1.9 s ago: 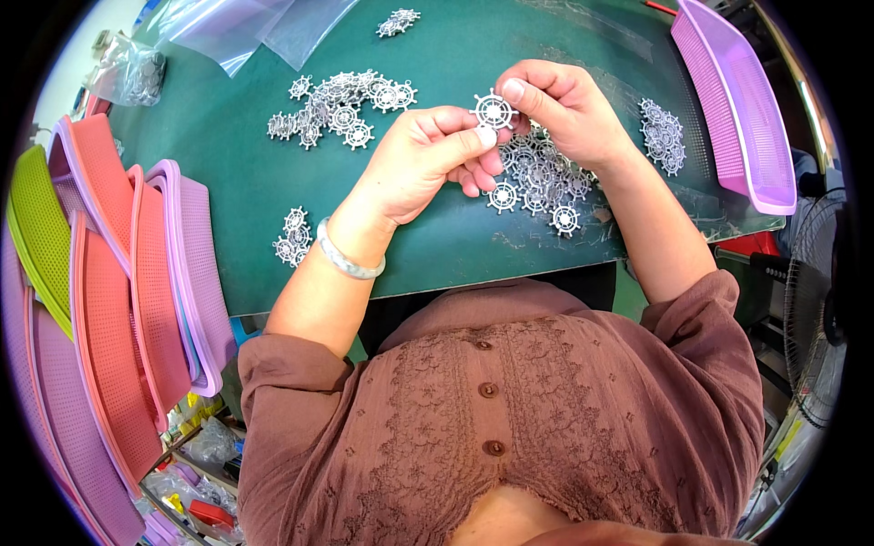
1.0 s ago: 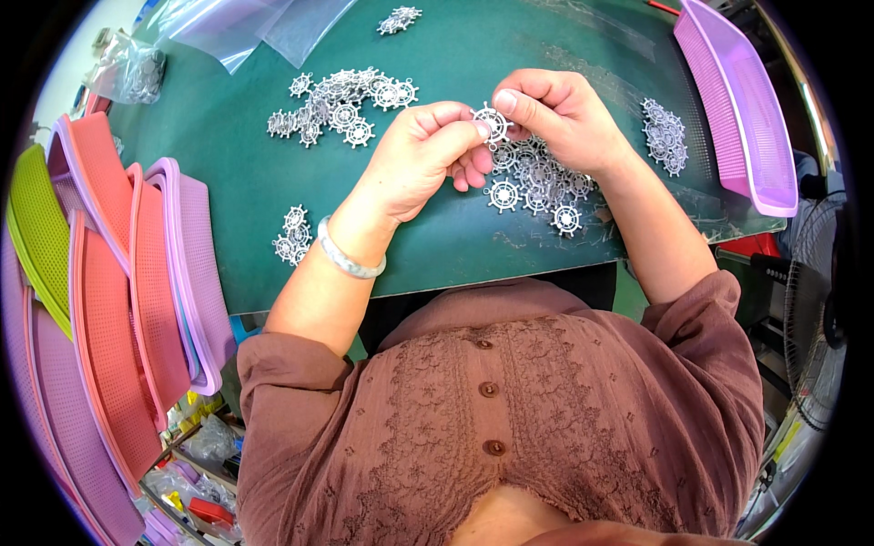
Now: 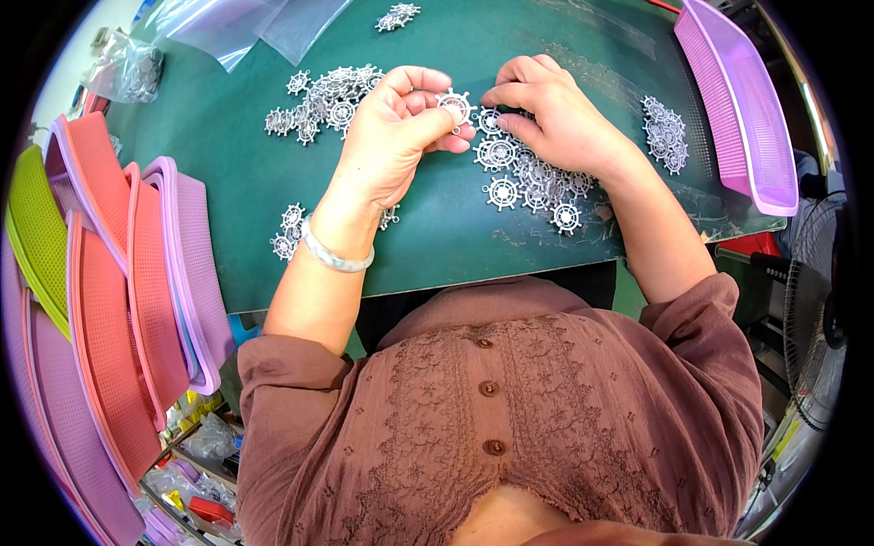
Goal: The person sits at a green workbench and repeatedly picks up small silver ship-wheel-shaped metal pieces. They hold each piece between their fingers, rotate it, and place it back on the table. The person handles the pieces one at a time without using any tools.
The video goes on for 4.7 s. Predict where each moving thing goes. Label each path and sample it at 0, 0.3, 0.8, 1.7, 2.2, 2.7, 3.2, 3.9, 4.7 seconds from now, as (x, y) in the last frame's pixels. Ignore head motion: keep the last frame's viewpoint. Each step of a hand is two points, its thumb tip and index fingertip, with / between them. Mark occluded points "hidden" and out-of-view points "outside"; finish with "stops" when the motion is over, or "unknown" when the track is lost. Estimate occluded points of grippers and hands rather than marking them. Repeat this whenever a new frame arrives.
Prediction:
silver ship-wheel metal piece: (455, 109) (443, 126) (454, 149) (441, 136) (441, 135) (441, 136) (434, 119) stops
silver ship-wheel metal piece: (489, 121) (492, 106) (490, 104) (479, 101) stops
left hand: (453, 105)/(455, 96) (451, 104)/(459, 96) (478, 116)/(482, 120) (458, 100)/(464, 106) (454, 98)/(461, 103) (456, 98)/(462, 103) (475, 111)/(473, 106) (464, 113)/(464, 103) (472, 116)/(465, 102)
right hand: (506, 118)/(493, 100) (504, 103)/(503, 97) (503, 92)/(497, 93) (503, 101)/(496, 103) (506, 100)/(494, 97) (504, 105)/(495, 98) (505, 97)/(497, 89) (500, 106)/(491, 89) (499, 104)/(492, 90)

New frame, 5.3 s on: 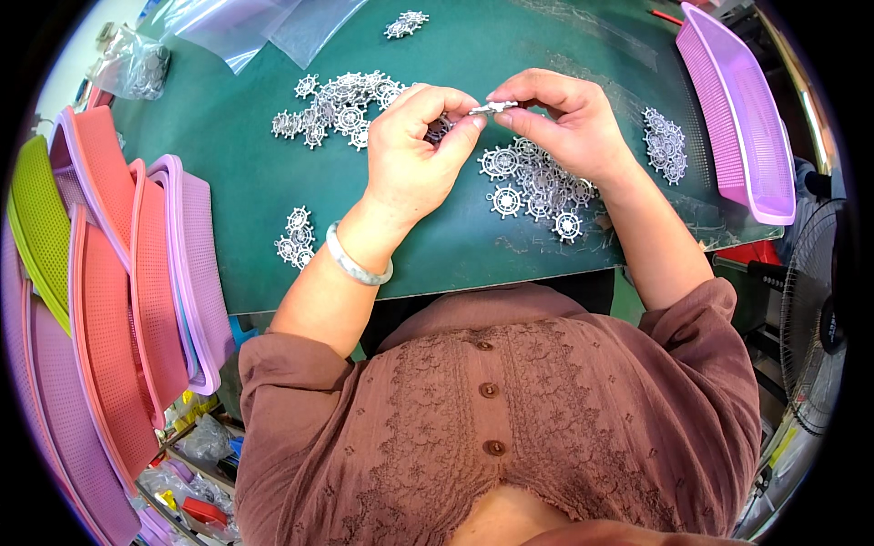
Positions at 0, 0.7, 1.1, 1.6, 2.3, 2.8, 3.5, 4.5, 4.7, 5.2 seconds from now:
silver ship-wheel metal piece: (438, 130) (441, 134) (295, 157) (355, 135) (442, 112) (435, 121) (447, 129) stops
silver ship-wheel metal piece: (493, 108) (490, 109) (342, 147) (299, 212) stops
silver ship-wheel metal piece: hidden hidden hidden hidden (494, 89) (489, 94) (499, 104) (514, 104) stops
left hand: (476, 124)/(471, 115) (479, 125)/(473, 115) (332, 146)/(330, 152) (289, 190)/(285, 188) (487, 106)/(484, 100) (480, 110)/(473, 96) (483, 119)/(480, 104) stops
right hand: (504, 116)/(495, 102) (503, 117)/(494, 98) (510, 168)/(496, 127) (515, 160)/(509, 136) (521, 90)/(509, 81) (514, 106)/(505, 91) (512, 111)/(506, 96) (508, 112)/(500, 99) (511, 111)/(501, 97) (504, 114)/(495, 99)

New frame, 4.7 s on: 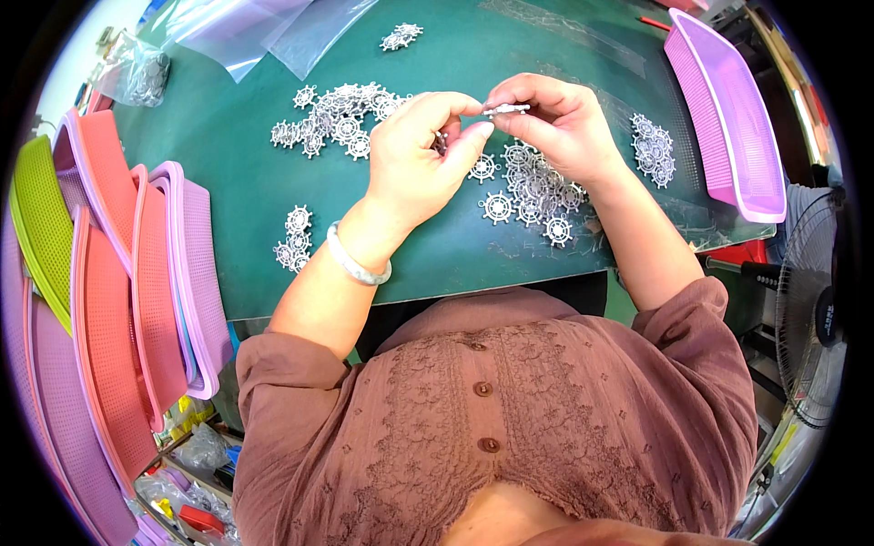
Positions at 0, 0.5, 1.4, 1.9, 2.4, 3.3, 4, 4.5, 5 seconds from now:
silver ship-wheel metal piece: (507, 109) (503, 108) (479, 106) (479, 107) (478, 106) (473, 113) (508, 74) (513, 63) (444, 33)
left hand: (481, 128)/(477, 119) (479, 125)/(475, 117) (455, 105)/(459, 112) (452, 106)/(458, 113) (451, 104)/(458, 108) (451, 107)/(460, 97) (451, 108)/(466, 102) (456, 112)/(469, 109) (463, 115)/(474, 111)
right hand: (501, 120)/(492, 106) (495, 123)/(486, 109) (506, 109)/(482, 88) (506, 109)/(482, 90) (504, 108)/(487, 91) (499, 121)/(489, 101) (521, 77)/(519, 80) (521, 62)/(522, 68) (451, 29)/(463, 28)

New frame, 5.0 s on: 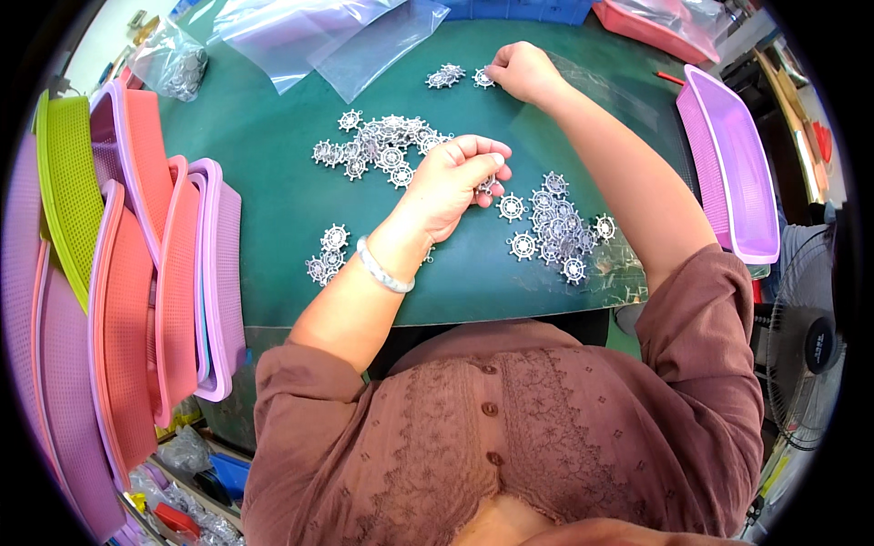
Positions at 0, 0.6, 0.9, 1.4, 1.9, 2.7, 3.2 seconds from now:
silver ship-wheel metal piece: (485, 183) (499, 194) (501, 196) (499, 195) (498, 194) (498, 195) (472, 168)
silver ship-wheel metal piece: (483, 78) (483, 78) (482, 78) (482, 78) (482, 78) (494, 80) (497, 118)
silver ship-wheel metal piece: (452, 72) (434, 76) (448, 51) (461, 52) (463, 60) (453, 67) (453, 67)
left hand: (500, 159)/(509, 156) (511, 166)/(517, 164) (511, 166)/(518, 163) (510, 166)/(517, 164) (510, 166)/(516, 164) (510, 166)/(517, 164) (480, 133)/(484, 132)
right hand: (488, 74)/(498, 74) (442, 82)/(438, 68) (456, 44)/(455, 49) (470, 43)/(469, 50) (469, 48)/(468, 56) (494, 87)/(497, 70) (495, 126)/(491, 113)

